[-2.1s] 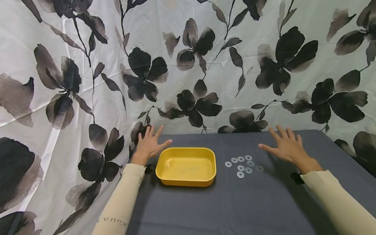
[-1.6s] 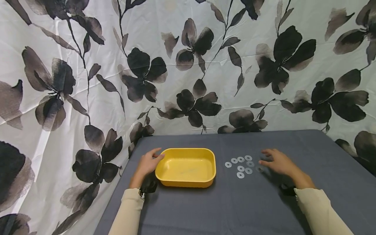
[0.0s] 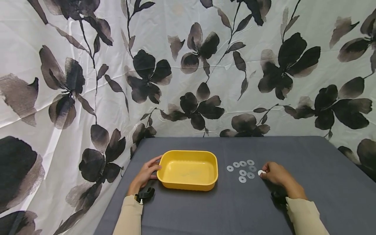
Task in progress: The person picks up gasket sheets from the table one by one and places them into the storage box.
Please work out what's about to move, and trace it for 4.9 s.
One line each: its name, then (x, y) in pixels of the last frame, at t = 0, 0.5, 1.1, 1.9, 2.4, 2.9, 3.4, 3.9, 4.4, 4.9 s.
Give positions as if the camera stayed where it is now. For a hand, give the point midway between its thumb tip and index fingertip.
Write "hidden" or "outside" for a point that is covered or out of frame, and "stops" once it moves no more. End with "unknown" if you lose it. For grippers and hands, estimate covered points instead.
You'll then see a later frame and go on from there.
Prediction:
gray metal washer: (261, 173) (262, 173) (260, 168) (246, 162) (233, 155) (219, 152) (204, 151) (190, 151) (181, 154) (174, 158)
right hand: (268, 174) (265, 173) (262, 170) (248, 164) (236, 156) (223, 154) (206, 153) (192, 153) (183, 156) (176, 160)

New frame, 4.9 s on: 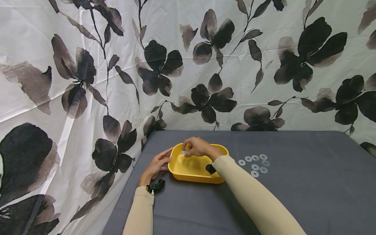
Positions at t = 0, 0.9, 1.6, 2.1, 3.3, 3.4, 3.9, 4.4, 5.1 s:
gray metal washer: (185, 152) (184, 157) stops
right hand: (187, 154) (187, 158) (190, 154) (221, 144) (260, 158) (261, 159) (261, 158) (258, 157) (254, 153)

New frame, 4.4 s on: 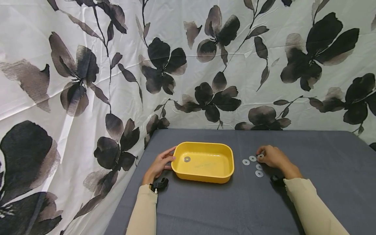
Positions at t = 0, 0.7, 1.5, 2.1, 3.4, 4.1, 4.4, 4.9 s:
gray metal washer: (260, 157) (256, 151) (247, 147) (237, 142) (208, 144) (199, 150) (198, 153) (195, 156)
right hand: (263, 158) (259, 153) (249, 148) (239, 144) (210, 146) (202, 153) (200, 155) (198, 158)

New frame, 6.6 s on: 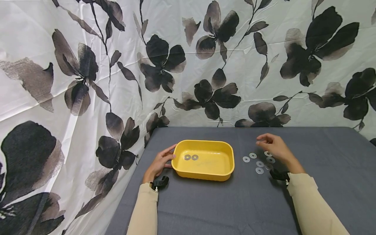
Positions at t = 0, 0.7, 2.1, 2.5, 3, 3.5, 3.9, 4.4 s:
gray metal washer: (268, 153) (268, 153) (270, 152) (272, 151) (269, 148) (261, 147) (257, 145) (251, 144)
right hand: (261, 142) (275, 151) (275, 153) (275, 152) (272, 150) (264, 149) (261, 147) (255, 145)

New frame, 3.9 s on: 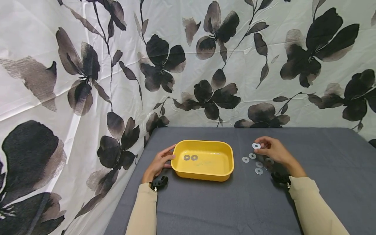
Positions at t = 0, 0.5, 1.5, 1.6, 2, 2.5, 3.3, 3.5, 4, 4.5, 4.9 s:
gray metal washer: (256, 146) (251, 144) (228, 141) (226, 141) (216, 141) (208, 144) (200, 149) (199, 151) (199, 155) (200, 159) (200, 159)
right hand: (260, 147) (255, 146) (232, 143) (230, 143) (221, 143) (212, 145) (204, 151) (203, 153) (204, 156) (204, 154) (217, 138)

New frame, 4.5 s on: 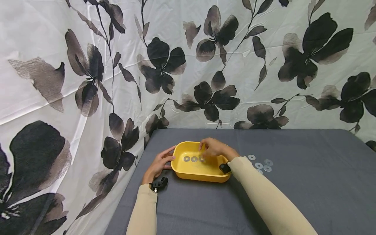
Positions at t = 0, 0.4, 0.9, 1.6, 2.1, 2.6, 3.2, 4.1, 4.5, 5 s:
gray metal washer: (269, 163) (269, 163) (269, 163) (269, 163) (269, 162) (270, 161) (271, 160) (270, 156) (267, 154) (258, 159)
right hand: (206, 154) (219, 138) (256, 144) (274, 161) (274, 163) (275, 162) (274, 162) (273, 156) (270, 156) (268, 156)

